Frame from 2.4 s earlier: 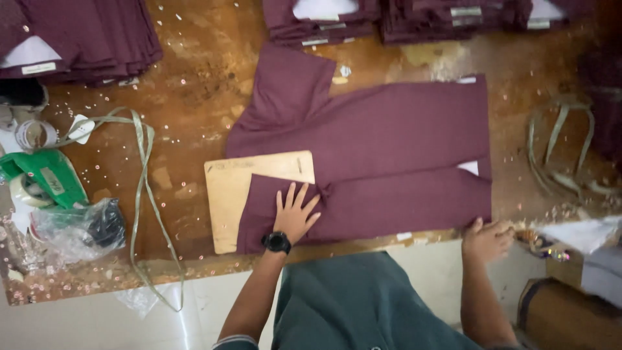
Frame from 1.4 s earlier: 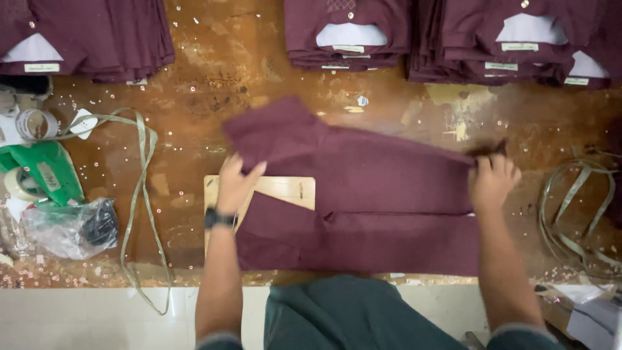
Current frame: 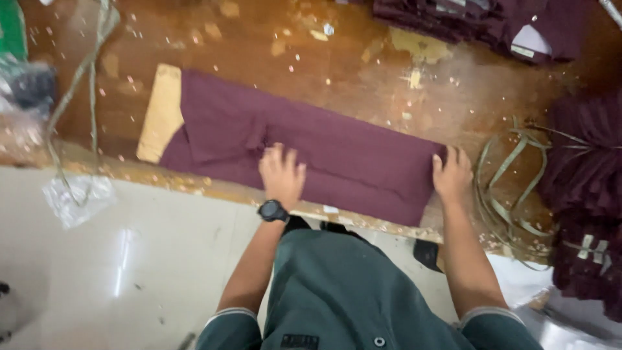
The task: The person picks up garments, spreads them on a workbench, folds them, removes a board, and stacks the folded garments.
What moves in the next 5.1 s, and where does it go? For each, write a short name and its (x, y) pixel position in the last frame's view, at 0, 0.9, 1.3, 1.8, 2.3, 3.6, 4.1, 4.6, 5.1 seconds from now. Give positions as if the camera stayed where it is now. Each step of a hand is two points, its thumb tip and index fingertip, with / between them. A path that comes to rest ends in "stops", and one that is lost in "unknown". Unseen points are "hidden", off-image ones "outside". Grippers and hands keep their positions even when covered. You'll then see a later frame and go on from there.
maroon short-sleeved shirt: (301, 151) (265, 138) (271, 138) (243, 130) (229, 128) (221, 124) (223, 120) (216, 132) (216, 136)
wooden folding board: (165, 115) (165, 115) (165, 115) (165, 115) (165, 115) (272, 162) (346, 164) (354, 91) (350, 87)
left hand: (303, 164)/(295, 150) (319, 197)/(319, 207) (294, 190)/(284, 185) (263, 172)/(270, 162) (170, 164)/(174, 170) (215, 189)/(213, 187) (224, 180)/(220, 183) (198, 189)/(195, 192) (179, 167)/(176, 155)
right hand: (437, 158)/(449, 147) (348, 135)/(345, 120) (367, 176)/(352, 168) (249, 129)/(255, 126) (181, 75)/(177, 57) (287, 154)/(290, 157) (388, 179)/(387, 183) (317, 123)/(322, 112) (235, 126)/(236, 116)

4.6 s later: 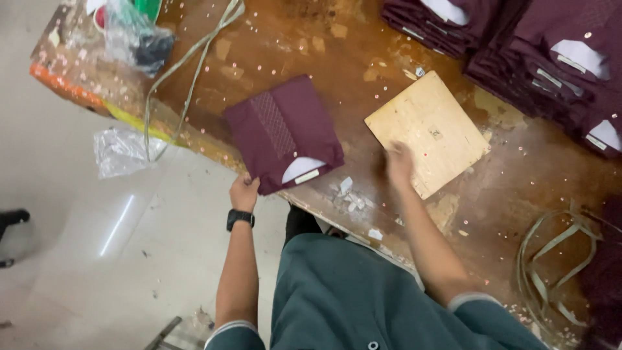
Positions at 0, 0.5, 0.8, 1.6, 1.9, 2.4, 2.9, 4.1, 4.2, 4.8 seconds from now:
maroon short-sleeved shirt: (284, 133) (285, 134) (350, 88) (452, 2) stops
maroon short-sleeved shirt: hidden hidden hidden hidden hidden outside outside outside (228, 345) (390, 347)
left hand: (257, 180)/(252, 181) (253, 155)/(250, 143) (315, 72)/(320, 57) (365, 47)/(368, 37) (308, 173)/(313, 156) (243, 319)/(227, 307) outside outside outside (279, 291)/(281, 289)
right hand: (390, 152)/(395, 145) (313, 133)/(315, 125) (372, 77)/(379, 73) (400, 106)/(413, 95) (318, 177)/(319, 159) (249, 293)/(243, 283) outside (331, 294)/(330, 273) (370, 289)/(366, 276) (504, 331)/(512, 329)

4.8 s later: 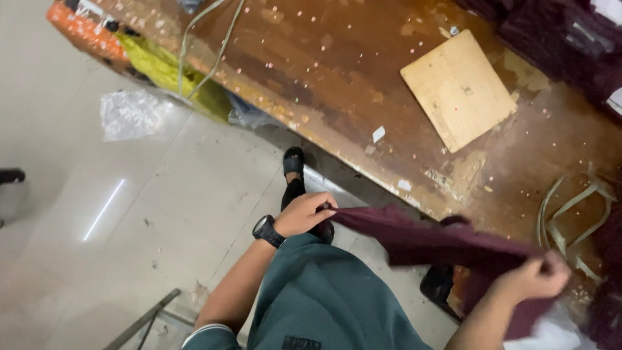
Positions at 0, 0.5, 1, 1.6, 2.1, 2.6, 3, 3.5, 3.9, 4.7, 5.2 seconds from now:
wooden folding board: (459, 90) (459, 90) (459, 90) (481, 69) (523, 136) (475, 55) (281, 60) (278, 50) stops
maroon short-sleeved shirt: (452, 251) (373, 57) (350, 54) (366, 61) (359, 59) (359, 59) (359, 59) (359, 59) (360, 97) (378, 61) (374, 69)
left hand: (334, 210)/(334, 211) (252, 99)/(251, 95) (297, 28)/(294, 10) (396, 94)/(402, 79) (382, 90)/(389, 83) (244, 48)/(244, 38) (213, 35)/(214, 31) (191, 69)/(194, 68) (228, 123)/(229, 120) (270, 11)/outside (303, 83)/(311, 75)
right hand: (542, 259)/(551, 256) (347, 8)/outside (402, 118)/(422, 111) (515, 101)/(520, 96) (564, 147)/(566, 152) (471, 48)/(472, 47) (326, 30)/(329, 26) (393, 207)/(396, 214) (359, 183)/(347, 178) (414, 134)/(424, 132) (408, 147)/(424, 139)

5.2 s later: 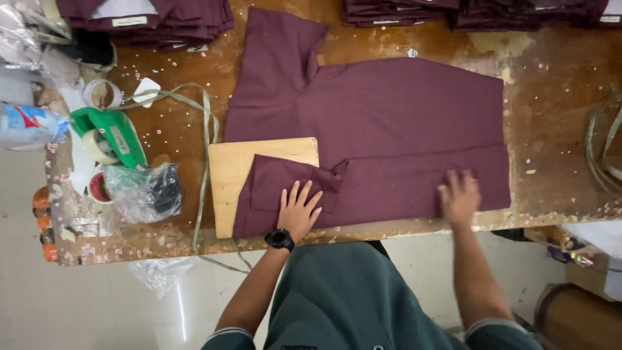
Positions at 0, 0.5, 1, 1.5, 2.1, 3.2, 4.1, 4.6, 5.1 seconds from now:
wooden folding board: (253, 175) (253, 175) (253, 175) (253, 175) (253, 175) (253, 175) (253, 175) (253, 175) (307, 186)
maroon short-sleeved shirt: (369, 146) (374, 129) (367, 146) (363, 175) (373, 179) (338, 181) (298, 188) (270, 190) (281, 178)
left hand: (321, 208)/(321, 192) (255, 85)/(233, 76) (244, 139)/(241, 147) (274, 161)/(260, 151) (333, 202)/(319, 185) (410, 218)/(413, 219) (356, 214)/(352, 206) (244, 238)/(248, 240) (267, 263)/(266, 263)
right hand: (441, 186)/(451, 172) (409, 75)/(416, 53) (490, 98)/(486, 93) (437, 176)/(444, 156) (431, 180)/(437, 163) (426, 142)/(416, 127) (348, 186)/(350, 178) (245, 166)/(238, 149) (298, 150)/(291, 137)

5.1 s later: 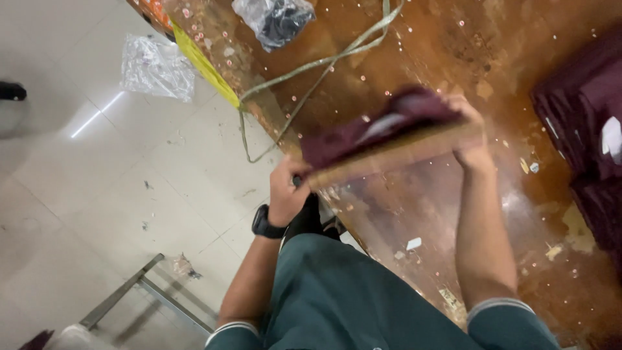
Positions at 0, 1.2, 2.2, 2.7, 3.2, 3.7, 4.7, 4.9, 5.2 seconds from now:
wooden folding board: (389, 157) (386, 236) (527, 231) stops
maroon short-sleeved shirt: (379, 128) (384, 173) (392, 137) (461, 255) outside outside hidden hidden hidden
left hand: (312, 171)/(312, 170) (367, 181)/(374, 171) (344, 147)/(336, 139) (428, 248)/(436, 225) (620, 339)/outside outside (330, 324)/(320, 311) outside/(258, 344) outside
right hand: (428, 127)/(438, 113) (406, 258)/(401, 259) (410, 170)/(416, 169) (479, 287)/(499, 267) outside outside (347, 308)/(336, 300) outside/(261, 349) outside

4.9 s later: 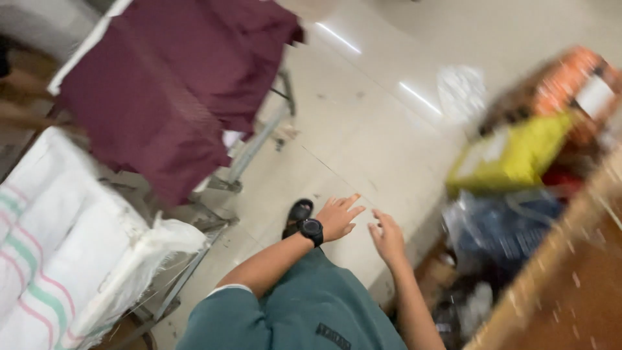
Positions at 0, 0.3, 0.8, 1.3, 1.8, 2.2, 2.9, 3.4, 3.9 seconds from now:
maroon short-sleeved shirt: (175, 87) (175, 87) (166, 75) (176, 33) (487, 201) (503, 337) outside outside outside
left hand: (353, 223)/(365, 205) (244, 161)/(246, 149) (196, 188)/(196, 184) (152, 99)/(157, 98) (432, 140)/(432, 146) (546, 308)/(544, 310) (576, 297)/(561, 289) outside outside
right hand: (370, 224)/(373, 209) (288, 146)/(283, 133) (269, 74)/(272, 80) (384, 88)/(384, 83) outside outside outside outside outside

